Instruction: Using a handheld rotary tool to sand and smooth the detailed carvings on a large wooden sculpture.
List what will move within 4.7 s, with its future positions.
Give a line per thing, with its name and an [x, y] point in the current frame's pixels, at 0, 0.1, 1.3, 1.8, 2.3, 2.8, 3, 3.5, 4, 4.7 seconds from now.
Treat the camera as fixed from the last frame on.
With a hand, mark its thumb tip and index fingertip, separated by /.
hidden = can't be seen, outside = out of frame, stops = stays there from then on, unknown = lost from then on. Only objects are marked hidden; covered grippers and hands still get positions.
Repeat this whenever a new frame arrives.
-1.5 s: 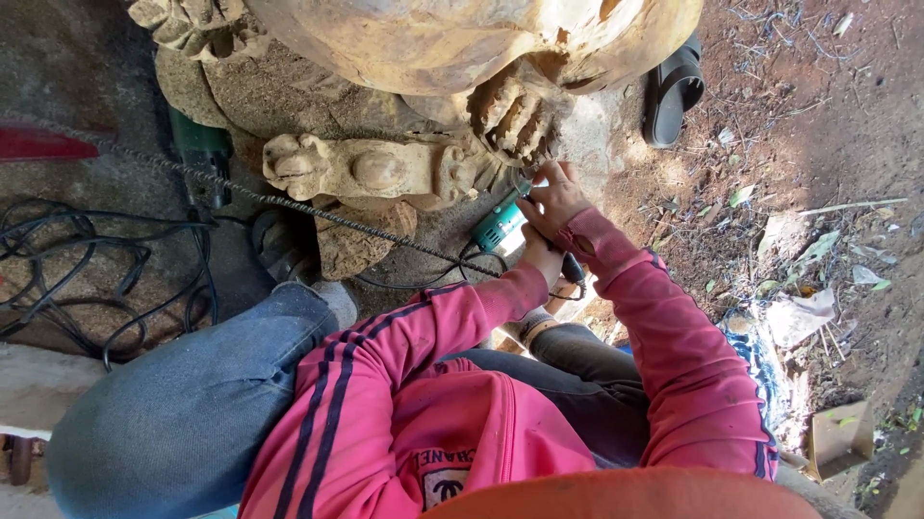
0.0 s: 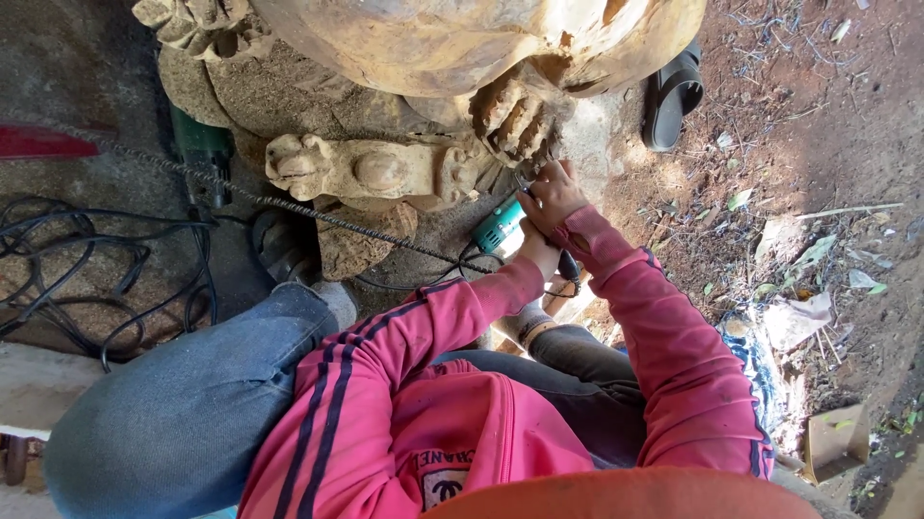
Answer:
black rotary tool handpiece with flexible shaft: [547, 235] [546, 234] [544, 237] [543, 232] [530, 248] [480, 220] [477, 221] [471, 219] [473, 217] [471, 211]
left hand: [564, 240]/[540, 227] [563, 237]/[541, 224] [564, 242]/[540, 230] [571, 243]/[544, 224] [556, 253]/[531, 238] [483, 229]/[469, 225] [489, 234]/[473, 229] [482, 233]/[469, 226] [484, 229]/[470, 230] [483, 219]/[471, 221]
right hand: [516, 195]/[537, 201] [517, 194]/[536, 199] [517, 198]/[535, 202] [516, 192]/[532, 196] [508, 214]/[521, 219] [500, 190]/[487, 189] [497, 185]/[485, 184] [487, 184]/[474, 194] [486, 182]/[473, 198] [487, 172]/[473, 186]

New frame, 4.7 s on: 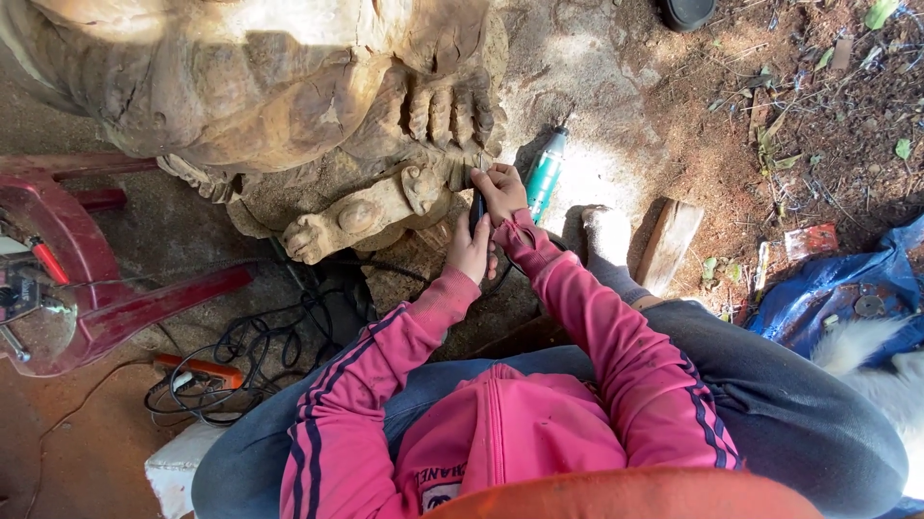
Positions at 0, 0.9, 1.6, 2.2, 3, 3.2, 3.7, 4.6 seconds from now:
black rotary tool handpiece with flexible shaft: [476, 212] [473, 214] [482, 224] [479, 236] [476, 238] [474, 240] [447, 234] [468, 236]
left hand: [483, 215]/[484, 220] [479, 220]/[478, 224] [489, 232]/[486, 234] [485, 247]/[485, 248] [482, 248]/[484, 244] [482, 251]/[480, 247] [454, 247]/[443, 239] [483, 248]/[476, 243]
right hand: [473, 171]/[473, 187] [473, 174]/[475, 194] [483, 182]/[480, 183] [475, 197]/[475, 221] [465, 204]/[467, 222] [466, 204]/[467, 221] [454, 198]/[451, 202] [459, 202]/[461, 214]

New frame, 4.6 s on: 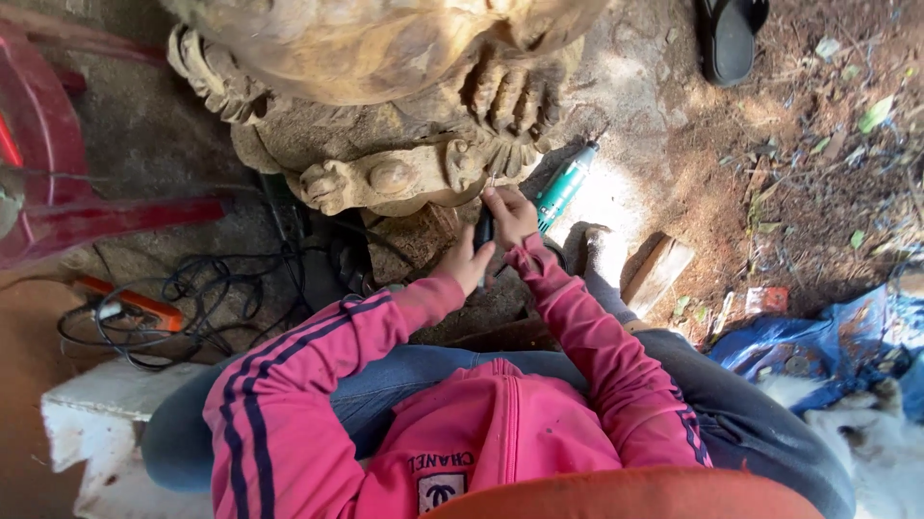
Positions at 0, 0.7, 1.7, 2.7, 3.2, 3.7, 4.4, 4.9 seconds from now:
black rotary tool handpiece with flexible shaft: [484, 228] [514, 209] [523, 210] [526, 201] [534, 207] [544, 194] [543, 205] [540, 208]
left hand: [500, 243]/[488, 237] [525, 220]/[519, 221] [537, 225]/[526, 221] [543, 209]/[527, 209] [549, 218]/[541, 220] [566, 206]/[557, 205] [561, 214]/[553, 212] [560, 215]/[552, 214]
right hand: [484, 192]/[479, 205] [498, 173]/[502, 190] [504, 178]/[513, 196] [507, 169]/[511, 184] [511, 174]/[515, 190] [519, 166]/[540, 173] [515, 177]/[535, 181] [507, 184]/[531, 188]

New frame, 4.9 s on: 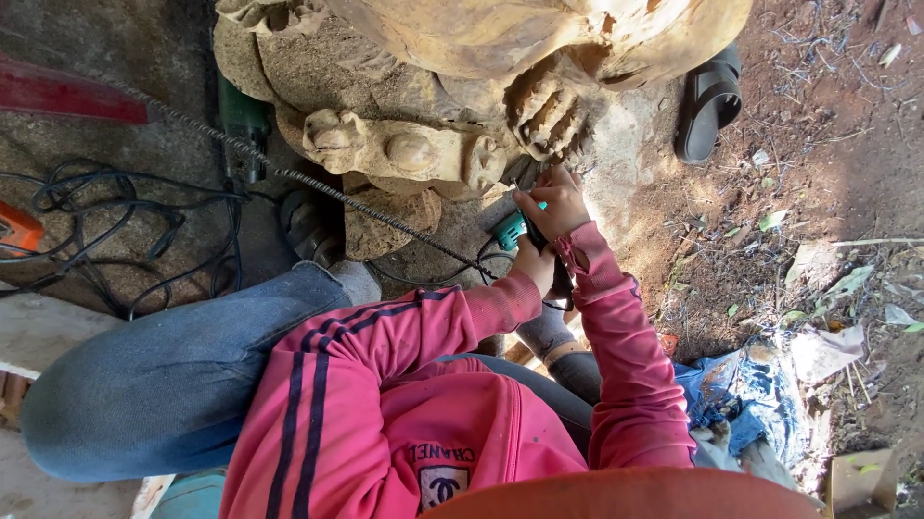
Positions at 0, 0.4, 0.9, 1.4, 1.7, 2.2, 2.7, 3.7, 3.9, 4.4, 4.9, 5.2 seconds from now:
black rotary tool handpiece with flexible shaft: [534, 231] [534, 223] [533, 224] [532, 220] [531, 229] [530, 234] [532, 239] [527, 233] [529, 228] [525, 247] [529, 242] [506, 234]
left hand: [553, 245]/[540, 239] [551, 237]/[540, 232] [551, 238]/[539, 232] [556, 237]/[543, 231] [554, 244]/[540, 241] [548, 247]/[536, 240] [548, 251]/[536, 245] [545, 246]/[534, 239] [545, 244]/[536, 235] [559, 262]/[553, 254] [548, 265]/[539, 255] [510, 243]/[497, 235]

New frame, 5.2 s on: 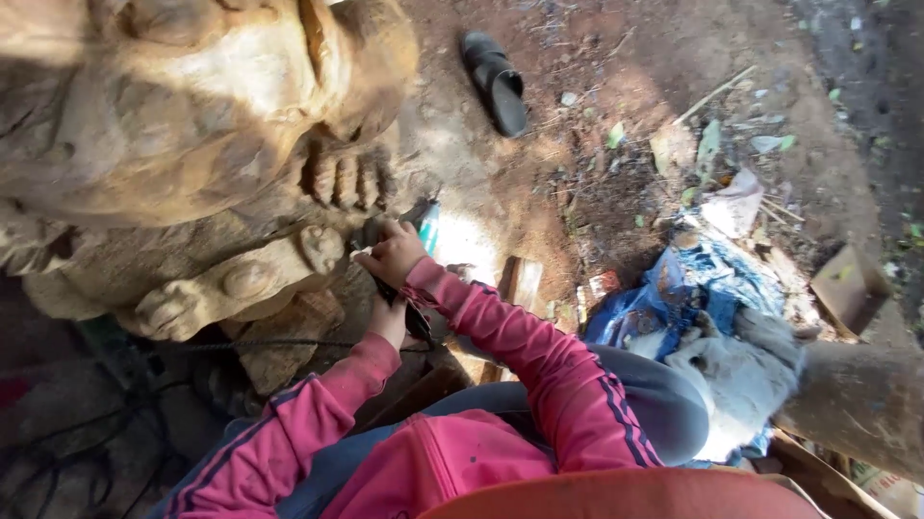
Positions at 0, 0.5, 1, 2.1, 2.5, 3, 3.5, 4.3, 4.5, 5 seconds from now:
black rotary tool handpiece with flexible shaft: [387, 287] [331, 307] [337, 297] [340, 301] [340, 300] [340, 300] [341, 303] [341, 291] [341, 291] [397, 276]
left hand: [402, 288]/[393, 288] [333, 313]/[331, 310] [337, 303]/[334, 297] [342, 311]/[340, 306] [343, 311]/[340, 308] [344, 310]/[340, 306] [343, 314]/[339, 308] [344, 300]/[339, 294] [344, 301]/[341, 296] [416, 282]/[406, 279]
right hand: [353, 259]/[374, 260] [334, 278]/[337, 282] [339, 264]/[339, 276] [340, 271]/[338, 282] [339, 274]/[343, 292] [339, 271]/[344, 291] [337, 273]/[344, 292] [339, 260]/[342, 278] [337, 263]/[342, 279] [365, 255]/[382, 254]

